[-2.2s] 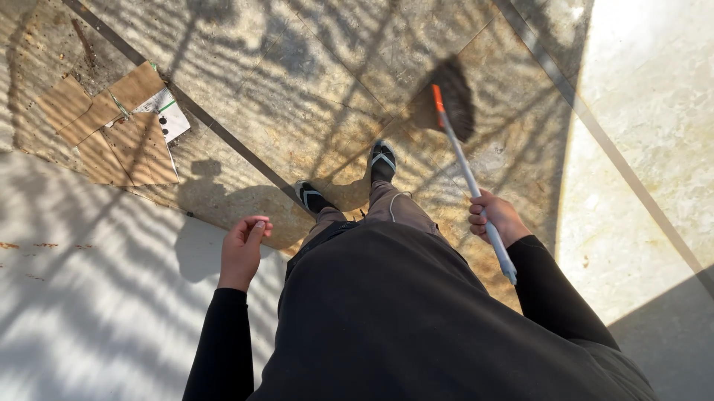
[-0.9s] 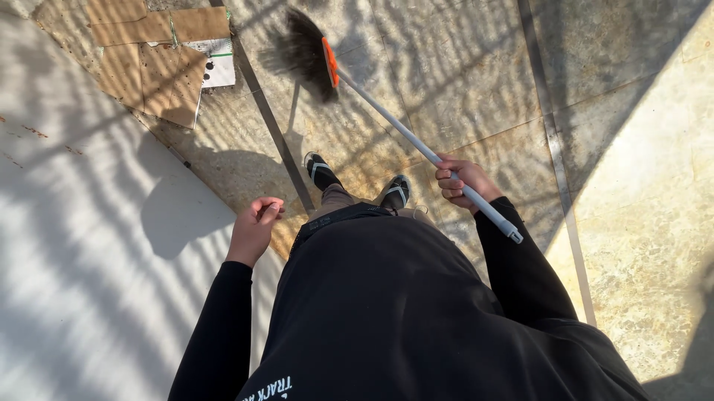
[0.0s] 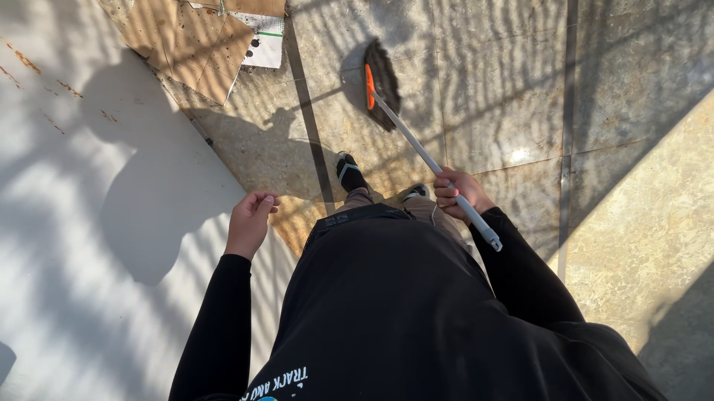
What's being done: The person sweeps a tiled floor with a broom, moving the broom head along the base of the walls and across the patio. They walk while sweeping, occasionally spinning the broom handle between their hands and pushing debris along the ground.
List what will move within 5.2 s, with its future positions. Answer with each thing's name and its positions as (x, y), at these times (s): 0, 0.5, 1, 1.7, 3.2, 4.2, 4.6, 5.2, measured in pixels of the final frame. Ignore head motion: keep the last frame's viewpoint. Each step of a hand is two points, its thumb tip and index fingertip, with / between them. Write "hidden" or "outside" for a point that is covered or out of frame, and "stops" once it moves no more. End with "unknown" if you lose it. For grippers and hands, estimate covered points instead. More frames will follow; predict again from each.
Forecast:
broom with orange head and grey handle: (407, 135) (524, 94) (586, 124) outside outside outside outside outside
left hand: (271, 200)/(277, 199) (281, 185)/(288, 183) (342, 124)/(347, 123) (393, 69)/(394, 72) (228, 64)/(236, 66) outside (287, 11)/(293, 16) (271, 47)/(277, 48)
right hand: (442, 172)/(443, 173) (547, 147)/(540, 140) (582, 137)/(585, 138) outside outside outside outside outside

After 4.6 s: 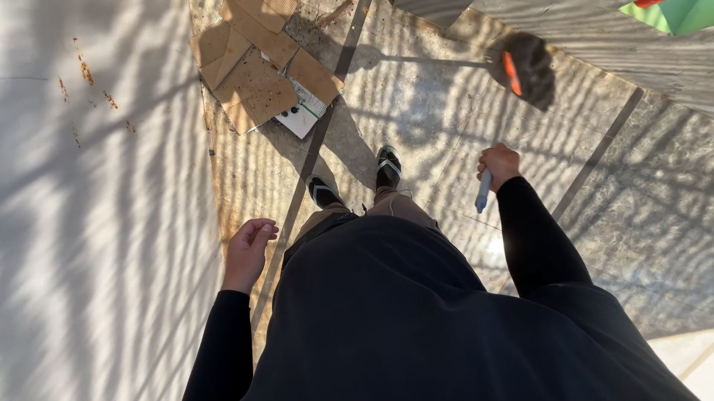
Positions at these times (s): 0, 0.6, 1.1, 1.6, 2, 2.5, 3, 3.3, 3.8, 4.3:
broom with orange head and grey handle: (502, 119) (384, 103) (446, 153) (365, 100) (440, 167) (369, 66) (308, 197) (330, 254) (386, 159) (364, 217)
left hand: (269, 227)/(274, 225) (247, 235)/(254, 232) (236, 234)/(243, 231) (222, 221)/(229, 216) (240, 230)/(247, 227) (280, 265)/(286, 261) (321, 311)/(326, 304) (343, 368)/(346, 359) (401, 390)/(402, 380) (371, 369)/(373, 358)
right hand: (485, 152)/(484, 152) (442, 165)/(434, 152) (444, 174)/(443, 179) (418, 149)/(428, 166) (438, 181)/(436, 182) (430, 110)/(430, 114) (404, 193)/(383, 191) (360, 222)/(365, 221) (423, 172)/(423, 169) (420, 181)/(415, 183)

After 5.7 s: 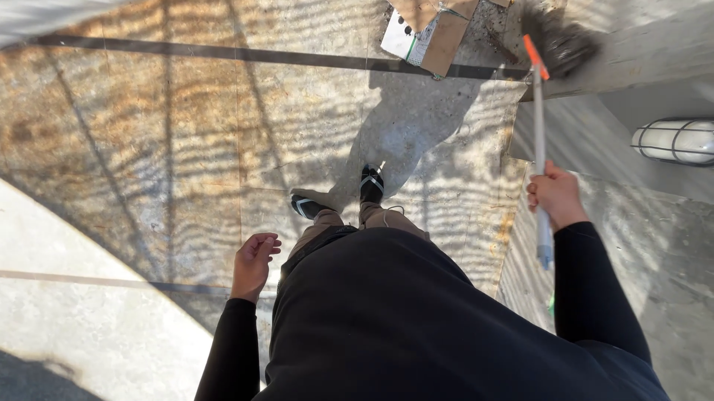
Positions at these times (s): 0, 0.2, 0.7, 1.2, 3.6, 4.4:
broom with orange head and grey handle: (539, 123) (533, 108) (348, 197) (220, 337) (199, 224) (311, 143)
left hand: (270, 239)/(276, 237) (270, 250)/(276, 246) (236, 322)/(243, 314) outside/(257, 392) (105, 396)/(111, 380) (213, 338)/(221, 331)
right hand: (531, 180)/(541, 163) (565, 173)/(563, 150) (420, 217)/(406, 201) (258, 307)/(264, 309) (254, 201)/(250, 216) (367, 145)/(377, 150)

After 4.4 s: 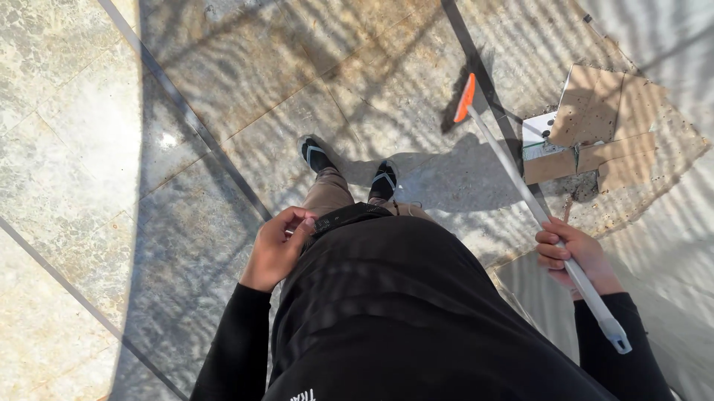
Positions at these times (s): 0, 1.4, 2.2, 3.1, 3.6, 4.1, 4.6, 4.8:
broom with orange head and grey handle: (508, 167) outside (617, 24) outside outside outside outside outside
left hand: (310, 222)/(314, 220) outside outside outside outside outside outside outside
right hand: (551, 220)/(555, 231) (472, 52)/(477, 61) (601, 62)/(605, 66) outside outside outside outside outside

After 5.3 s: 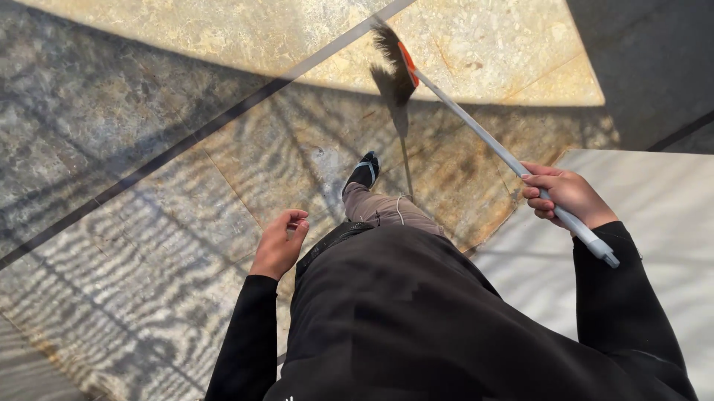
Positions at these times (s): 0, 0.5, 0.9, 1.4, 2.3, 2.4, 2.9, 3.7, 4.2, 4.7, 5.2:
broom with orange head and grey handle: (466, 119) (407, 181) (337, 222) (465, 85) (319, 183) (341, 161) (306, 318) (296, 308) outside outside outside
left hand: (307, 222)/(304, 215) (292, 325)/(290, 317) (309, 320)/(310, 311) (333, 316)/(331, 309) (346, 333)/(341, 324) (345, 347)/(341, 338) outside outside outside outside outside
right hand: (527, 177)/(510, 165) (426, 212)/(422, 211) (425, 221)/(409, 216) (480, 124)/(476, 122) (394, 169)/(381, 165) (394, 162)/(390, 156) (333, 312)/(329, 305) (313, 304)/(312, 310) outside (188, 399)/(190, 400) outside

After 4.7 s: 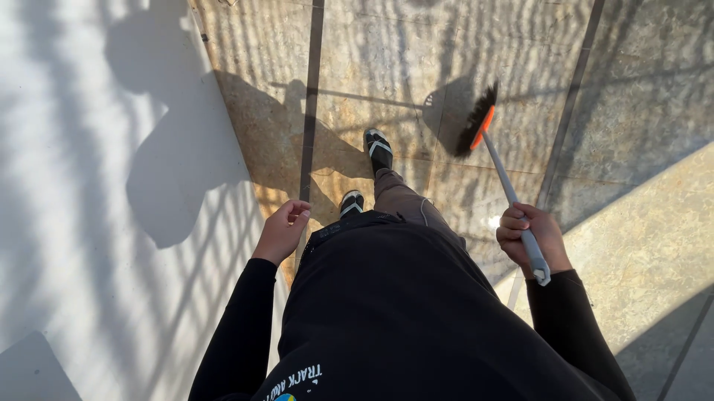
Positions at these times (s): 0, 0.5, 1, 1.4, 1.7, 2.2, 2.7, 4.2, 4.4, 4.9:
broom with orange head and grey handle: (500, 169) (411, 58) outside outside (421, 46) (416, 174) (417, 338) outside outside outside
left hand: (308, 212)/(309, 209) (314, 191)/(313, 190) (329, 222)/(327, 220) (358, 255)/(355, 251) (398, 292)/(393, 285) (523, 357)/(516, 349) outside/(528, 394) outside outside outside
right hand: (519, 203)/(520, 206) (442, 79)/(454, 86) outside outside (473, 66)/(468, 71) (525, 133)/(518, 130) (438, 282)/(440, 274) outside outside outside

